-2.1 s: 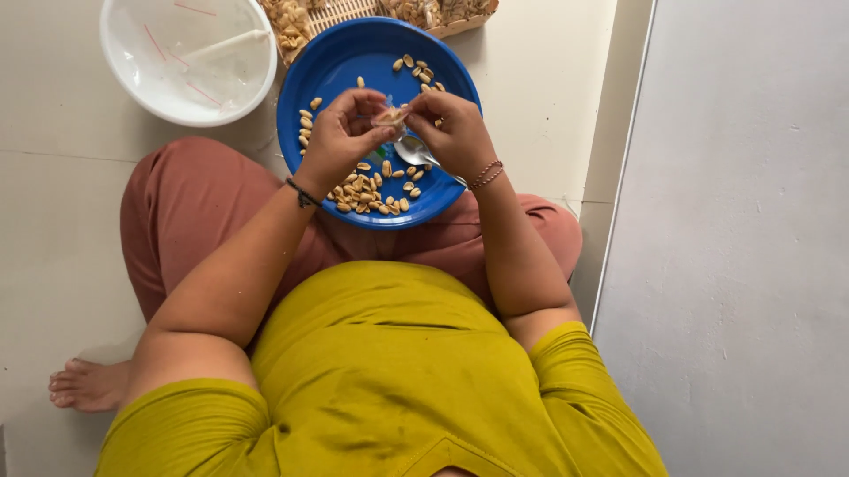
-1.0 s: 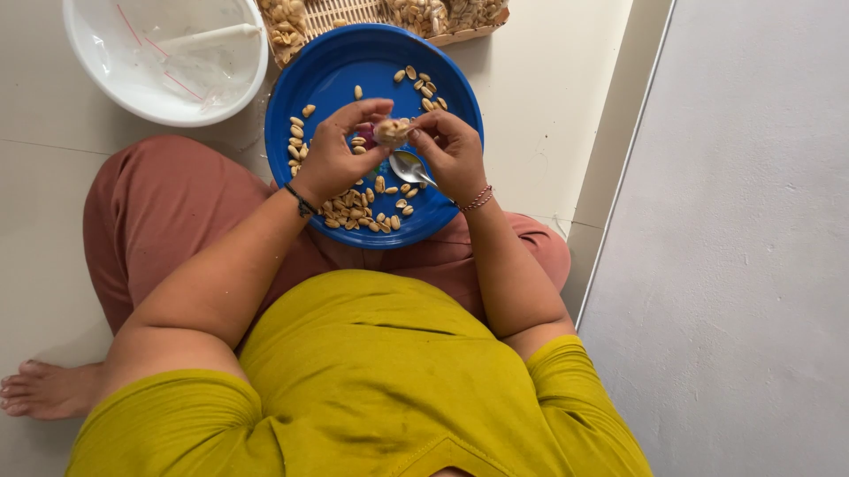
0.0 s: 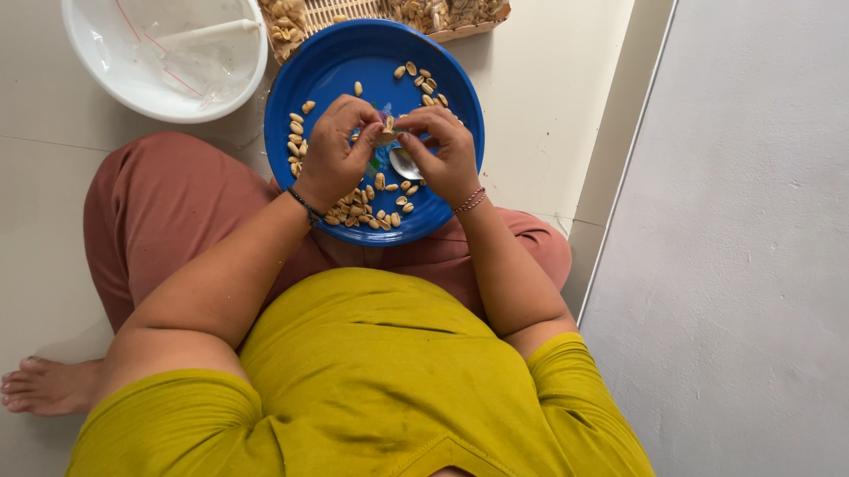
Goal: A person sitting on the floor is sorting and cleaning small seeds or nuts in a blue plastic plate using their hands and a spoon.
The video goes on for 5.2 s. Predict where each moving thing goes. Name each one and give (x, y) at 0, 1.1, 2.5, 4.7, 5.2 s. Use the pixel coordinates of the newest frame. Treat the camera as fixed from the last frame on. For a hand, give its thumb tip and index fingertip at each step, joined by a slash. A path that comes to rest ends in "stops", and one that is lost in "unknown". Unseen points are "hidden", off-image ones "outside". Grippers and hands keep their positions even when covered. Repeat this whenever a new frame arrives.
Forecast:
left hand: (379, 120)/(383, 127) (382, 130)/(383, 132) (392, 137)/(392, 134) unknown
right hand: (401, 131)/(396, 125) (396, 140)/(396, 140) (399, 136)/(397, 140) (401, 120)/(396, 105) (390, 113)/(381, 99)

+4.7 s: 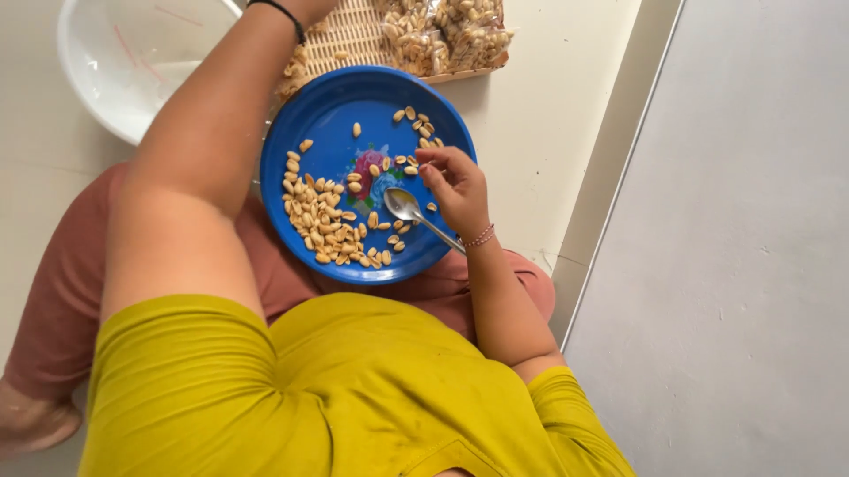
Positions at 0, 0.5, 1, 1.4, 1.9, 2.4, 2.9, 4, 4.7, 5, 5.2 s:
small clear plastic bag: hidden hidden hidden hidden hidden hidden hidden hidden (378, 146) (400, 152) (407, 142)
small empty clear plastic bag: hidden hidden hidden hidden hidden hidden hidden hidden (365, 141) (378, 156) (331, 115)
right hand: (422, 165)/(419, 151) (415, 159)/(407, 146) (423, 157)/(416, 147) (420, 166)/(420, 154) (419, 168)/(417, 156) (417, 168)/(416, 157) (415, 171)/(413, 159) (411, 172)/(410, 160) (398, 171)/(400, 143) (417, 157)/(412, 156) (430, 154)/(428, 151)

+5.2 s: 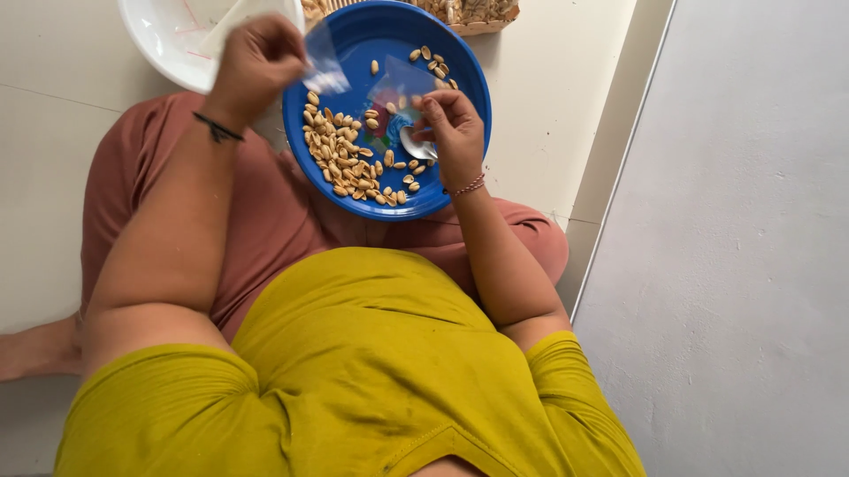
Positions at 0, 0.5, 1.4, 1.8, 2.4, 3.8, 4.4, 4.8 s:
small clear plastic bag: (403, 90) (401, 121) (401, 139) (390, 149) (405, 134) (382, 129) (320, 79) (306, 62)
metal spoon: (424, 147) (424, 147) (424, 147) (424, 147) (424, 147) (424, 147) (418, 123) (352, 110)
left hand: (300, 61)/(302, 55) (344, 82)/(329, 26) (394, 155)/(389, 158) (380, 126)/(375, 141) (397, 129)/(390, 134) (400, 134)/(396, 123) (349, 77)/(338, 60) (336, 58)/(325, 42)
right hand: (428, 103)/(427, 100) (416, 121)/(426, 122) (400, 155)/(411, 156) (401, 143)/(402, 141) (411, 133)/(408, 138) (425, 134)/(426, 125) (449, 137)/(448, 139) (386, 116)/(373, 106)

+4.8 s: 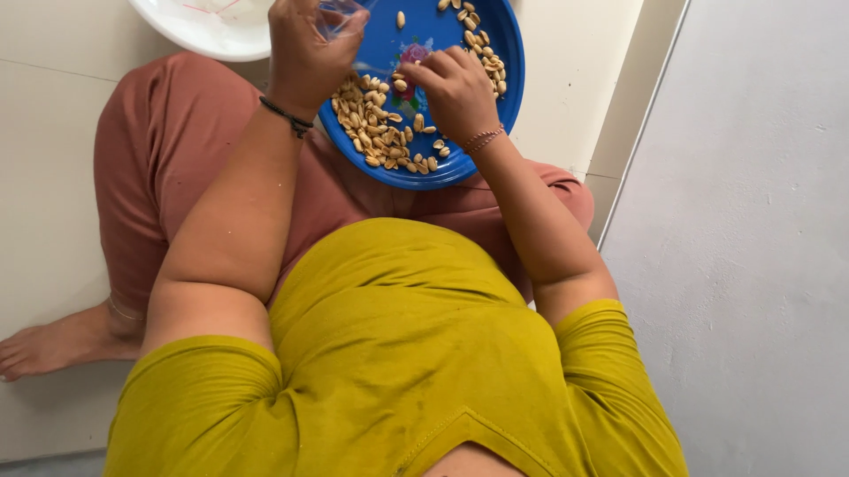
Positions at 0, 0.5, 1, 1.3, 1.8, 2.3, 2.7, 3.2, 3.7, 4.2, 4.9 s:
small clear plastic bag: (337, 19) (346, 22) (354, 28) (357, 30) (370, 40) (393, 56) (404, 68) (405, 70) (404, 70) (386, 58) (376, 43)
metal spoon: (386, 72) (431, 151) (473, 93) (436, 130) (431, 129) (475, 82) (455, 73) (436, 83) (433, 80) (512, 68) (411, 146)
left hand: (368, 12)/outside (376, 22)/outside (377, 30)/outside (380, 34)/(371, 6) (383, 45)/(379, 22) (394, 57)/(391, 35) (398, 67)/(403, 47) (404, 78)/(413, 54) (407, 79)/(413, 56) (395, 61)/(394, 34) (389, 47)/(387, 12)
right hand: (416, 76)/(403, 65) (470, 151)/(459, 147) (502, 109)/(492, 103) (461, 133)/(450, 127) (459, 131)/(449, 125) (505, 96)/(502, 80) (486, 84)/(482, 68) (463, 106)/(449, 78) (420, 88)/(424, 76) (526, 89)/(524, 77) (437, 167)/(427, 160)

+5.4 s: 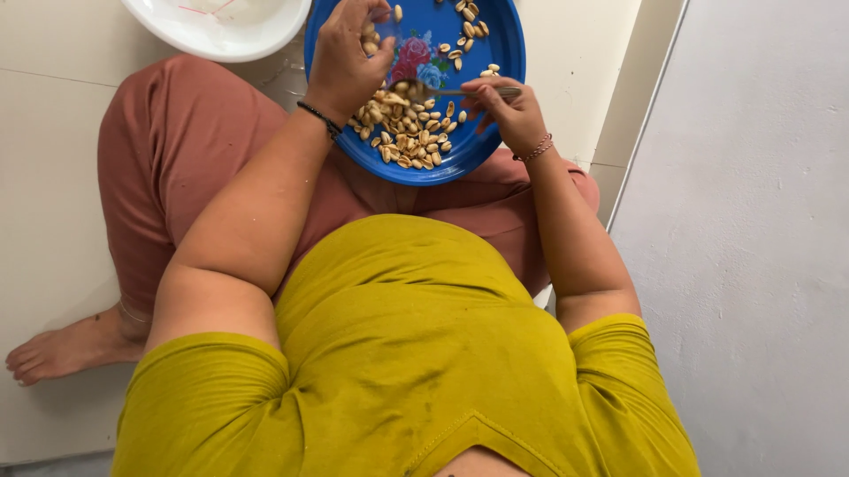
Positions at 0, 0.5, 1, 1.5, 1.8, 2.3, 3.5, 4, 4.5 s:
small clear plastic bag: (377, 37) (379, 39) (392, 50) (410, 63) (408, 63) (409, 65) (411, 69) (408, 70) (404, 78)
metal spoon: (448, 91) (442, 108) (506, 62) (478, 63) (472, 70) (493, 64) (489, 100) stops
left hand: (388, 41)/(385, 8) (389, 44)/(388, 12) (399, 56)/(400, 28) (406, 73)/(415, 46) (409, 72)/(416, 44) (429, 80)/(424, 49) (413, 62)/(416, 62) (411, 52)/(416, 64) (408, 52)/(415, 65)
right hand: (480, 88)/(467, 86) (475, 82)/(458, 92) (562, 47)/(534, 49) (497, 55)/(486, 50) (476, 71)/(476, 61) (523, 63)/(514, 54) (526, 94)/(522, 96) stops

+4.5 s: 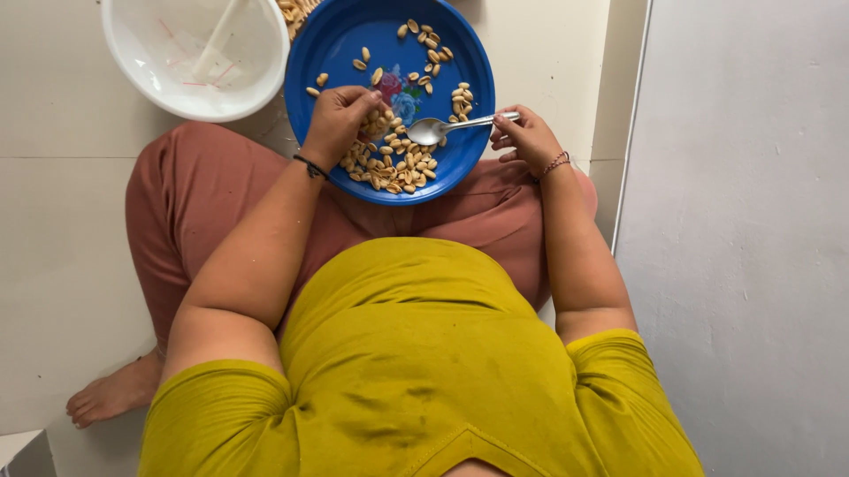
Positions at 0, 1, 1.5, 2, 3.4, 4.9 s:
small clear plastic bag: (375, 119) (408, 111) (428, 125) (423, 118) (414, 126) outside
metal spoon: (462, 125) (496, 117) stops
left hand: (374, 95)/(384, 105) (418, 115)/(417, 99) (437, 118)/(435, 107) (432, 117)/(427, 102) (420, 115)/(421, 111) outside
right hand: (495, 114)/(494, 120) (458, 124)/(467, 88) (414, 145)/(425, 130) (404, 138)/(419, 139) (420, 122)/(419, 113) (405, 116)/(403, 99)

